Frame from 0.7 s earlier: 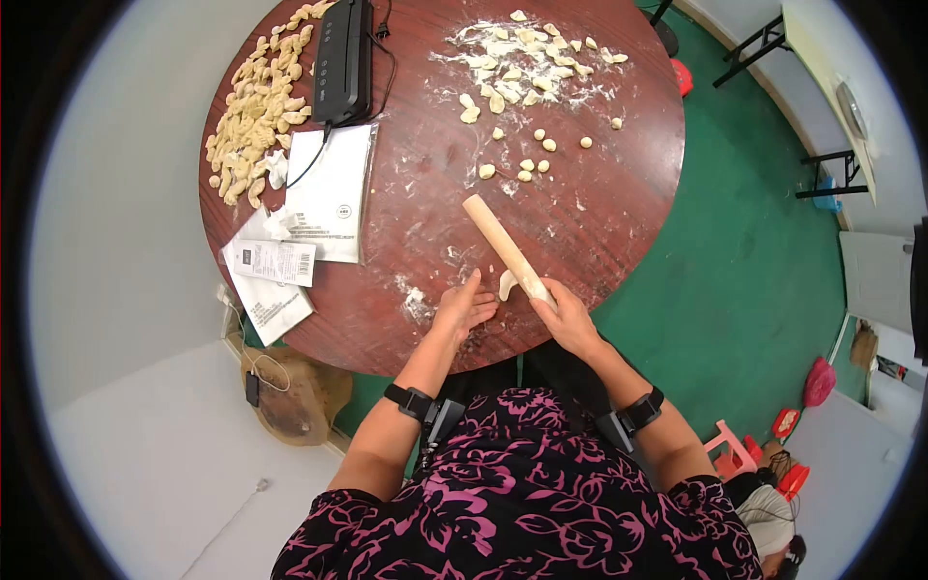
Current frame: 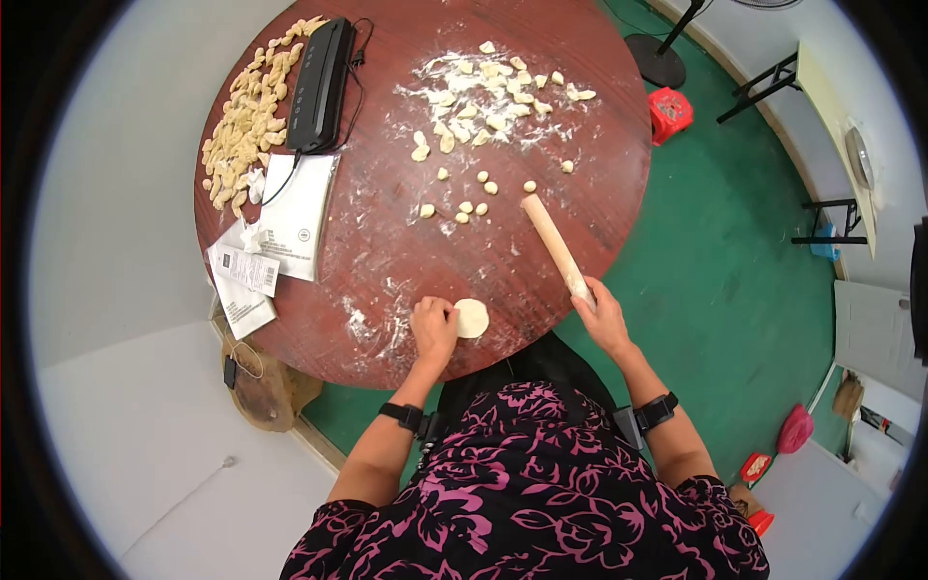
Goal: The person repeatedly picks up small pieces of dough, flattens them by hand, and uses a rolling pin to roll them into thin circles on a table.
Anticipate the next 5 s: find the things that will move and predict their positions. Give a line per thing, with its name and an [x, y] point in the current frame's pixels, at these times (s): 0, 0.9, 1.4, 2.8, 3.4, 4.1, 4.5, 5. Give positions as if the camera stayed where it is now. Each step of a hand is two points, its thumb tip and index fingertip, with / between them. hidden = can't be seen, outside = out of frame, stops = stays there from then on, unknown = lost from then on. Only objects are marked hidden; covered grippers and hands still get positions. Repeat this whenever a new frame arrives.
wooden rolling pin: [558, 252] [559, 224] [581, 238] [514, 240] [543, 289] stops
flat round dough wrapper: [470, 318] [485, 209] [580, 119] stops
small dough piece: [586, 94] [586, 94] [586, 94] [524, 220] [514, 242] [505, 234] [476, 248] hidden
left hand: [458, 312]/[449, 308] [478, 198]/[469, 195] [554, 159]/[537, 142] [494, 240]/[480, 227] [504, 241]/[509, 244] [498, 231]/[505, 231] [474, 245]/[478, 238] [467, 240]/[471, 236]
right hand: [575, 299]/[582, 279] [571, 212]/[573, 197] [589, 275]/[580, 241] [528, 219]/[520, 218] [510, 247]/[506, 240] [510, 219]/[508, 228] [566, 177]/[566, 179] [559, 165]/[567, 160]

